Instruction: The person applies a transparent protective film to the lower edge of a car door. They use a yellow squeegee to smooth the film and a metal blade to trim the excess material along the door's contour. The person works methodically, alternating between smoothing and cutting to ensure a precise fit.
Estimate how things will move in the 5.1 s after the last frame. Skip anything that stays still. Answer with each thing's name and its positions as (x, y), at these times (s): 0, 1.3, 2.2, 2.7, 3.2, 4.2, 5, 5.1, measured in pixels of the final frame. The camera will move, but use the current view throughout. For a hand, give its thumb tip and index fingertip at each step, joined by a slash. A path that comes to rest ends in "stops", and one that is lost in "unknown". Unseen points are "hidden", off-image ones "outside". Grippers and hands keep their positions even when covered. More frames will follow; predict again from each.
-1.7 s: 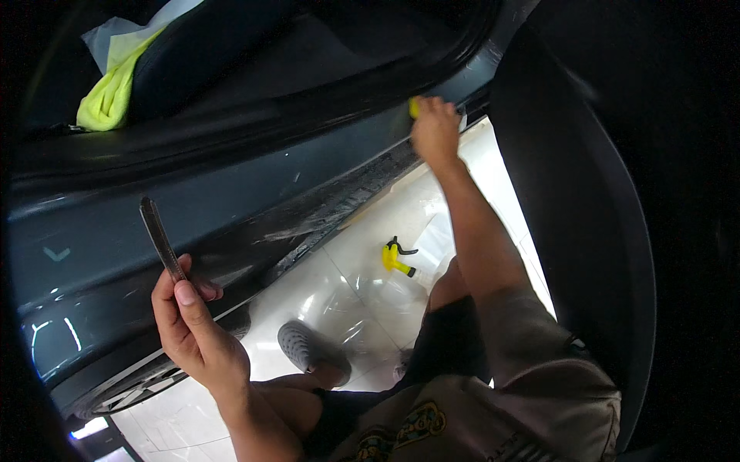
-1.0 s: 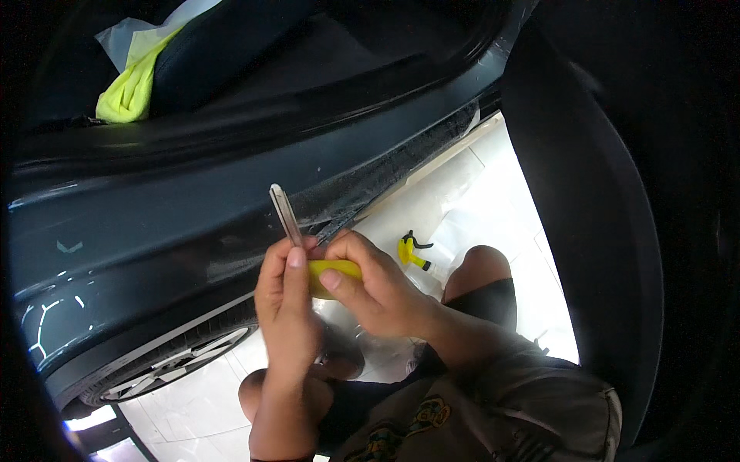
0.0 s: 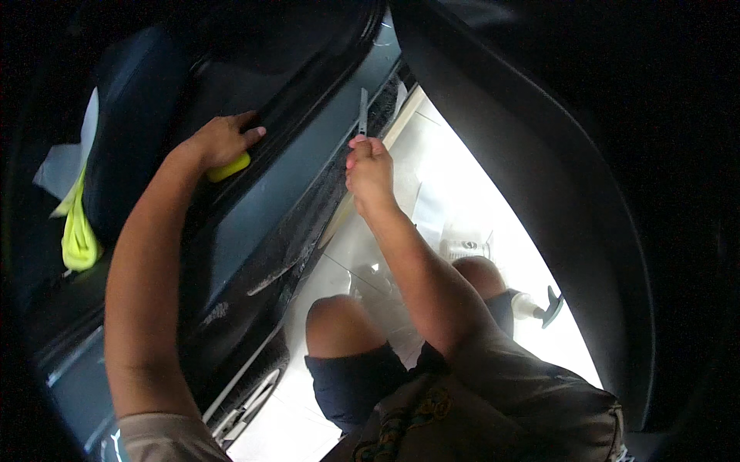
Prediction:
yellow squeegee: (229, 167) hidden hidden (216, 145) (219, 143) (223, 151) (217, 166) (216, 167)
metal utility knife: (363, 115) hidden hidden hidden hidden hidden (273, 170) (266, 174)
right hand: (357, 140)/(351, 139) (330, 98)/(346, 95) (339, 98)/(349, 96) (331, 99)/(347, 93) (321, 104)/(337, 98) (280, 144)/(303, 136) (231, 204)/(251, 203) (230, 207)/(251, 204)

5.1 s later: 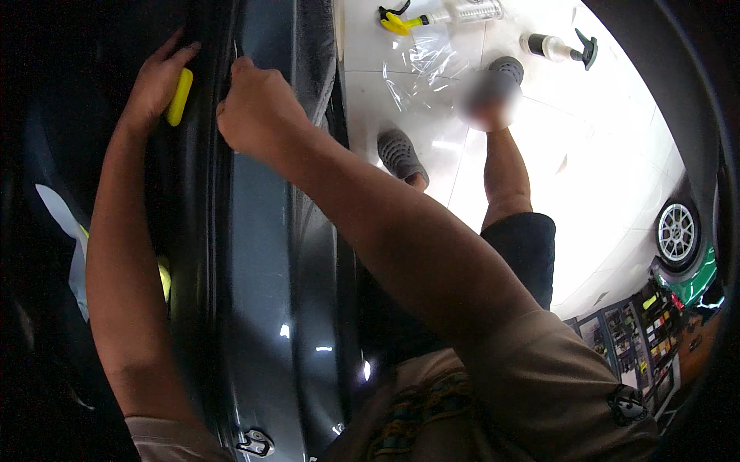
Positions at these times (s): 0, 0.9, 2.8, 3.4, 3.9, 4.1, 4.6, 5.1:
yellow squeegee: (179, 97) (175, 94) (176, 89) (175, 88) (183, 91) (194, 96) (124, 168) (234, 353)
metal utility knife: (237, 46) (233, 99) (225, 164) (225, 174) (338, 135) (362, 44) (264, 82) (236, 91)
left hand: (193, 47)/(181, 29) (195, 44)/(175, 33) (188, 45)/(183, 29) (191, 46)/(181, 33) (191, 47)/(188, 37) (194, 55)/(185, 39) (131, 90)/(111, 92) (179, 326)/(154, 312)
right hand: (228, 104)/(244, 83) (228, 162)/(239, 134) (225, 223)/(233, 198) (218, 233)/(231, 211) (343, 181)/(342, 158) (399, 80)/(395, 74) (312, 61)/(270, 65) (275, 65)/(240, 76)

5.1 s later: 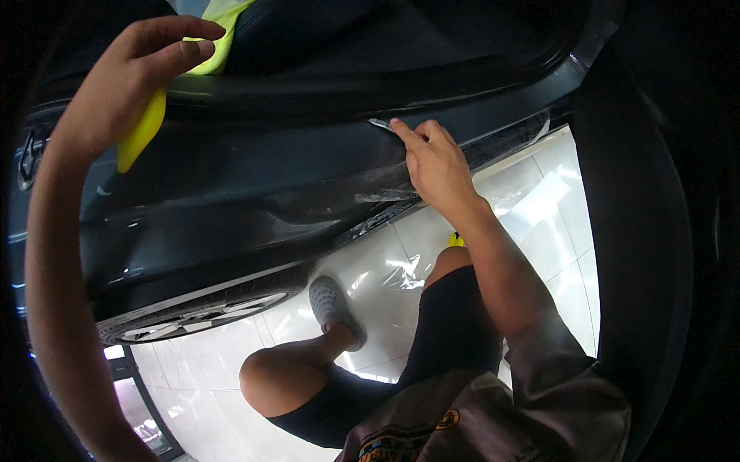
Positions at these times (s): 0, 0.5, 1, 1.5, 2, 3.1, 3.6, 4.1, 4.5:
yellow squeegee: (142, 129) (210, 174) (321, 207) (328, 201) (321, 202) (318, 202) (327, 211) hidden hidden
left hand: (200, 54)/(206, 39) (244, 108)/(253, 85) (349, 156)/(344, 119) (353, 154)/(346, 118) (352, 155)/(345, 116) (349, 158)/(348, 116) (361, 157)/(350, 123) (368, 150)/(348, 121) (354, 135)/(345, 127)

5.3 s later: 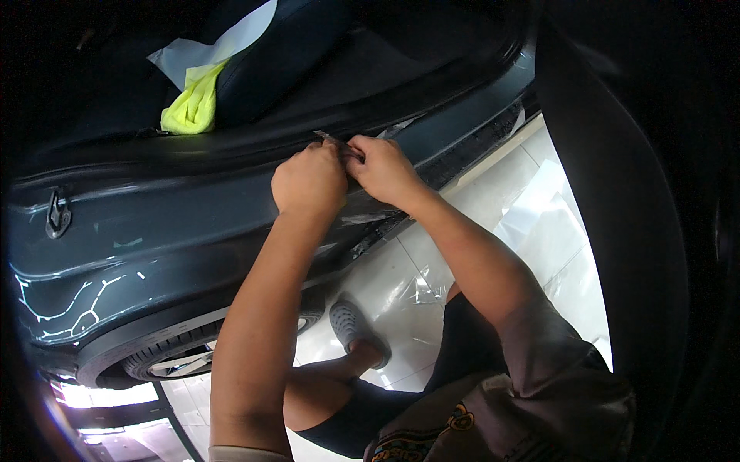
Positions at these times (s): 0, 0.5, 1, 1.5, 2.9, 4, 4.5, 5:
yellow squeegee: hidden hidden (341, 207) (342, 205) (399, 317) (396, 151) (498, 89) (490, 96)
metal utility knife: (338, 143) (465, 156) (500, 140) (530, 103) (408, 224) (400, 287) (383, 291) (385, 296)
thin strip of excess film: (387, 132) (437, 138) (473, 117) (513, 96) hidden hidden hidden hidden
left hand: (328, 166)/(328, 154) (332, 167)/(323, 147) (333, 165)/(320, 142) (331, 161)/(318, 141) (398, 249)/(415, 256) (366, 308)/(370, 300) (355, 305)/(358, 301) (356, 313)/(359, 306)
right hand: (348, 158)/(351, 154) (467, 161)/(470, 159) (488, 138)/(497, 127) (527, 120)/(532, 117) (402, 256)/(393, 231) (419, 163)/(408, 141) (504, 101)/(503, 92) (492, 102)/(498, 94)

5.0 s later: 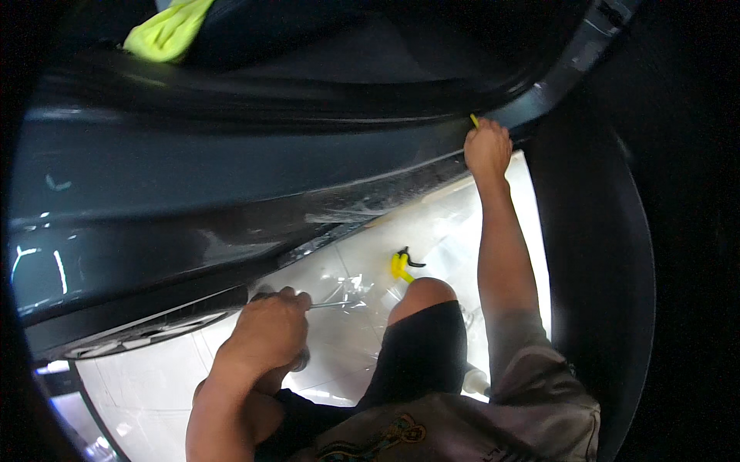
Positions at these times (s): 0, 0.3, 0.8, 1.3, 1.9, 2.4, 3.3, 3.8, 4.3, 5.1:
yellow squeegee: (475, 121) (305, 129) (292, 129) (463, 133) (447, 153) (436, 157) (434, 178) (405, 164) (383, 192) (409, 180)
metal utility knife: (328, 305) (340, 300) (344, 299) (329, 303) (277, 242) (298, 212) (302, 210) (301, 210) (297, 207) (306, 203)
transparent protective film sheet: (382, 194) (382, 194) (382, 194) (382, 194) (382, 194) (382, 194) (382, 194) (382, 194) (354, 190) (365, 191)
left hand: (295, 320)/(297, 311) (303, 315)/(305, 307) (308, 308)/(313, 300) (294, 314)/(299, 307) (297, 257)/(298, 246) (309, 229)/(305, 239) (308, 229)/(303, 237) (318, 230)/(316, 239) (309, 227)/(306, 235) (312, 226)/(311, 233)
right hand: (476, 128)/(483, 122) (319, 138)/(331, 141) (307, 154)/(314, 154) (465, 139)/(467, 128) (442, 163)/(445, 144) (436, 152)/(437, 148) (439, 198)/(438, 178) (410, 171)/(408, 159) (399, 194)/(390, 182) (425, 182)/(414, 169)

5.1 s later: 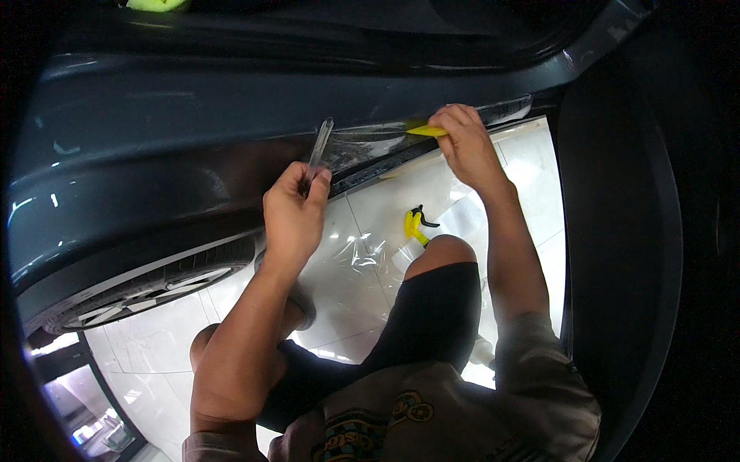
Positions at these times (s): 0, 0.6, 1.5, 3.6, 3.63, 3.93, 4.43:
yellow squeegee: (428, 132) (437, 129) (416, 143) (466, 122) (454, 124) (393, 125) (438, 127)
metal utility knife: (319, 150) (321, 151) (405, 186) (423, 184) (426, 184) (396, 183) (415, 181)
left hand: (325, 174)/(324, 182) (324, 172)/(320, 180) (371, 187)/(392, 137) (392, 184)/(403, 141) (393, 182)/(403, 141) (385, 183)/(391, 147) (382, 185)/(396, 139)
right hand: (444, 135)/(434, 121) (439, 139)/(435, 126) (432, 146)/(420, 134) (447, 128)/(454, 123) (434, 130)/(442, 124) (386, 133)/(393, 125) (437, 132)/(441, 121)

